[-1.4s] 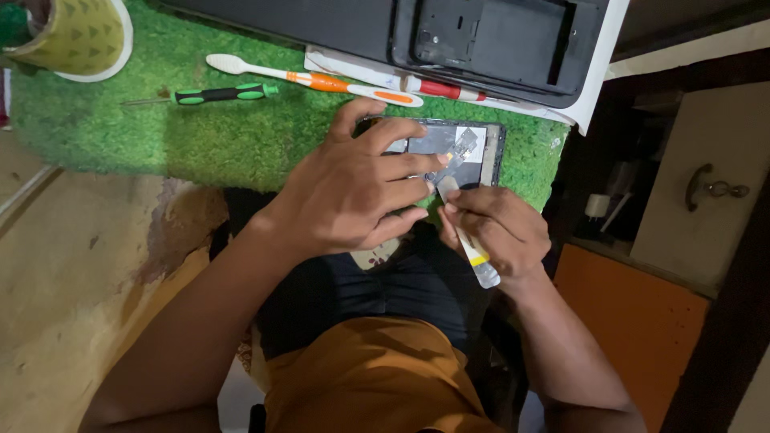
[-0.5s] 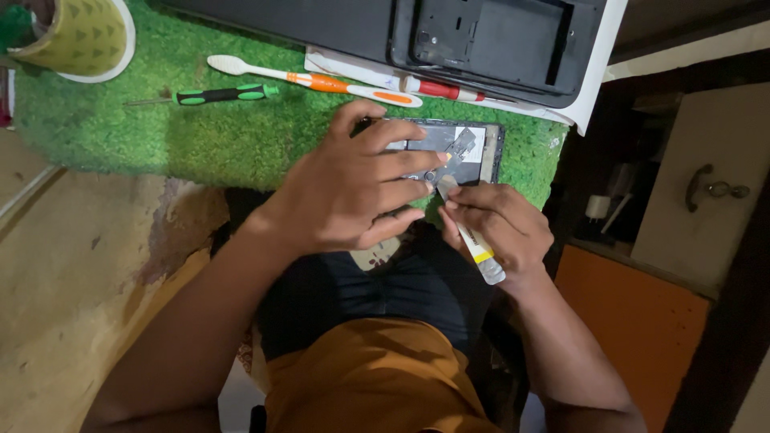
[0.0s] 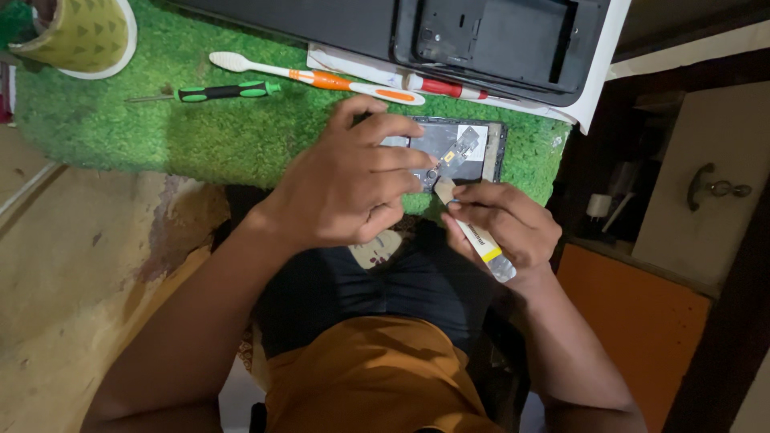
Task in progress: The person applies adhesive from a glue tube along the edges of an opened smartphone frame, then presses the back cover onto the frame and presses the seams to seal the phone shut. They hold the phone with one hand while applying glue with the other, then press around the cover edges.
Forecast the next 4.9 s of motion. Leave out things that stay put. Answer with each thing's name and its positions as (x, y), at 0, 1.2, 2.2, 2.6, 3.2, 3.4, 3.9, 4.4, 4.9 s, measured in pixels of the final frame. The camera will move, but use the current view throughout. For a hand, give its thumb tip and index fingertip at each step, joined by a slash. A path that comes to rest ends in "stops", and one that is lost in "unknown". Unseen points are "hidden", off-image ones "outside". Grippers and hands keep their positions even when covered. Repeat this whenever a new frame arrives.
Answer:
flat metal pry tool with white and yellow label: (475, 231) (542, 210) (557, 186) (536, 180) (519, 183) (503, 200) (488, 218) (483, 221) (481, 222)
small dark circuit board: (451, 156) (463, 155) (459, 153) (456, 151) (448, 127) stops
left hand: (402, 199)/(416, 189) (413, 216)/(434, 191) (443, 191)/(444, 161) (430, 180)/(446, 159) (442, 171)/(442, 138) (436, 164)/(443, 139) (434, 172)/(443, 140) stops
right hand: (442, 213)/(456, 209) (504, 196)/(520, 193) (528, 172)/(543, 162) (509, 164)/(508, 148) (487, 177)/(494, 152) (470, 198)/(486, 169) (454, 200)/(473, 192) (448, 199)/(469, 196) (447, 200)/(469, 199)

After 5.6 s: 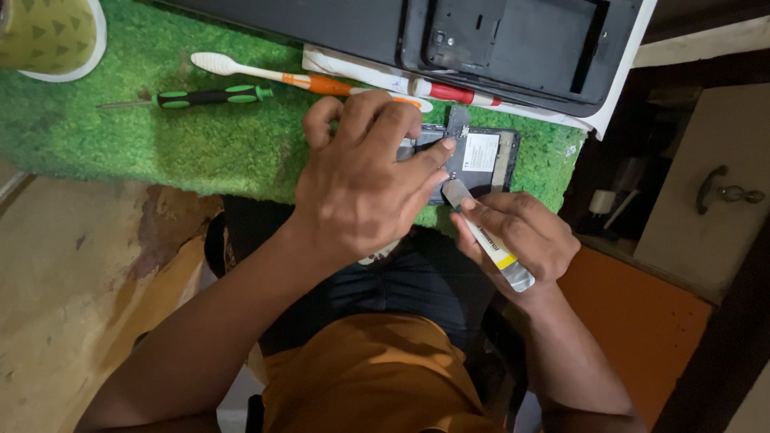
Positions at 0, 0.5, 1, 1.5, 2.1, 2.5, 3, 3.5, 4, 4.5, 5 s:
left hand: (447, 180)/(446, 150) (444, 181)/(445, 155) (447, 185)/(445, 154) (445, 183)/(443, 155) (439, 184)/(439, 161) stops

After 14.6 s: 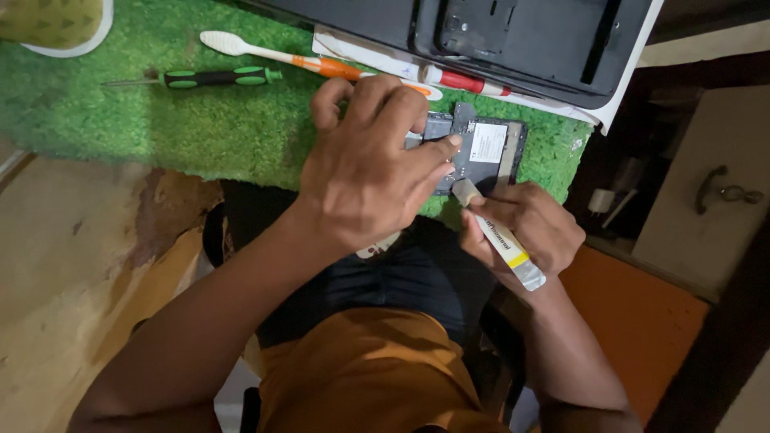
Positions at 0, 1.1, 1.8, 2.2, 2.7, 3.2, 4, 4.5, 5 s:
flat metal pry tool with white and yellow label: (498, 235) (623, 244) (551, 186) (549, 160) stops
opened smartphone frame: (450, 153) (450, 153) (418, 155) (414, 154) (418, 157) (418, 157) (410, 151) stops
small dark circuit board: (462, 135) (459, 145) (424, 149) (420, 150) (437, 160) (474, 165) (478, 155) stops
left hand: (449, 177)/(452, 152) (450, 170)/(451, 144) (416, 209)/(433, 103) (419, 203)/(430, 107) (432, 178)/(460, 121) (463, 165)/(478, 136) (452, 215)/(457, 136) (451, 214)/(459, 142) (451, 214)/(457, 145)
right hand: (460, 203)/(478, 201) (577, 210)/(578, 192) (515, 158)/(558, 128) (522, 157)/(568, 136) (507, 181)/(523, 179) (497, 195)/(509, 174) (496, 156)/(500, 140) (497, 156)/(502, 138) (490, 160)/(502, 134)

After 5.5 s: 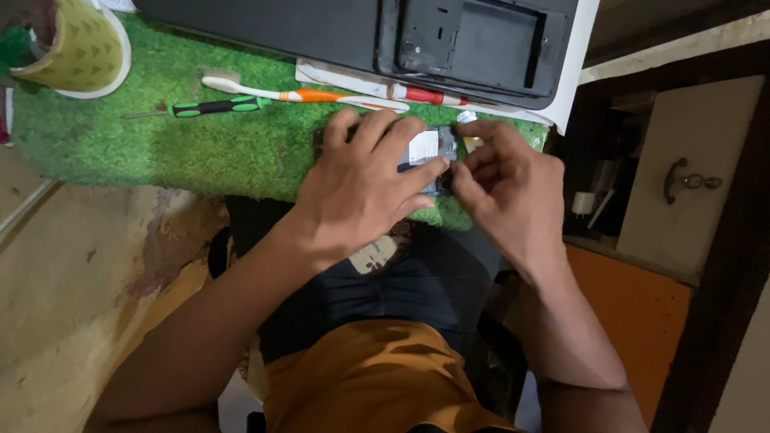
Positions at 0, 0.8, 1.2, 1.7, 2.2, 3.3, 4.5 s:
opened smartphone frame: (386, 161) (386, 161) (385, 160) (384, 159) (390, 162) (391, 163) (404, 184)
left hand: (428, 204)/(444, 160) (428, 204)/(440, 162) (426, 189)/(440, 162) (421, 185)/(440, 173) (413, 214)/(410, 140) (346, 206)/(331, 112) (387, 137)/(404, 107)
right hand: (456, 168)/(462, 131) (448, 193)/(450, 130) (448, 191)/(451, 132) (455, 193)/(452, 129) (447, 210)/(451, 142) (425, 216)/(440, 123) (413, 194)/(420, 150)

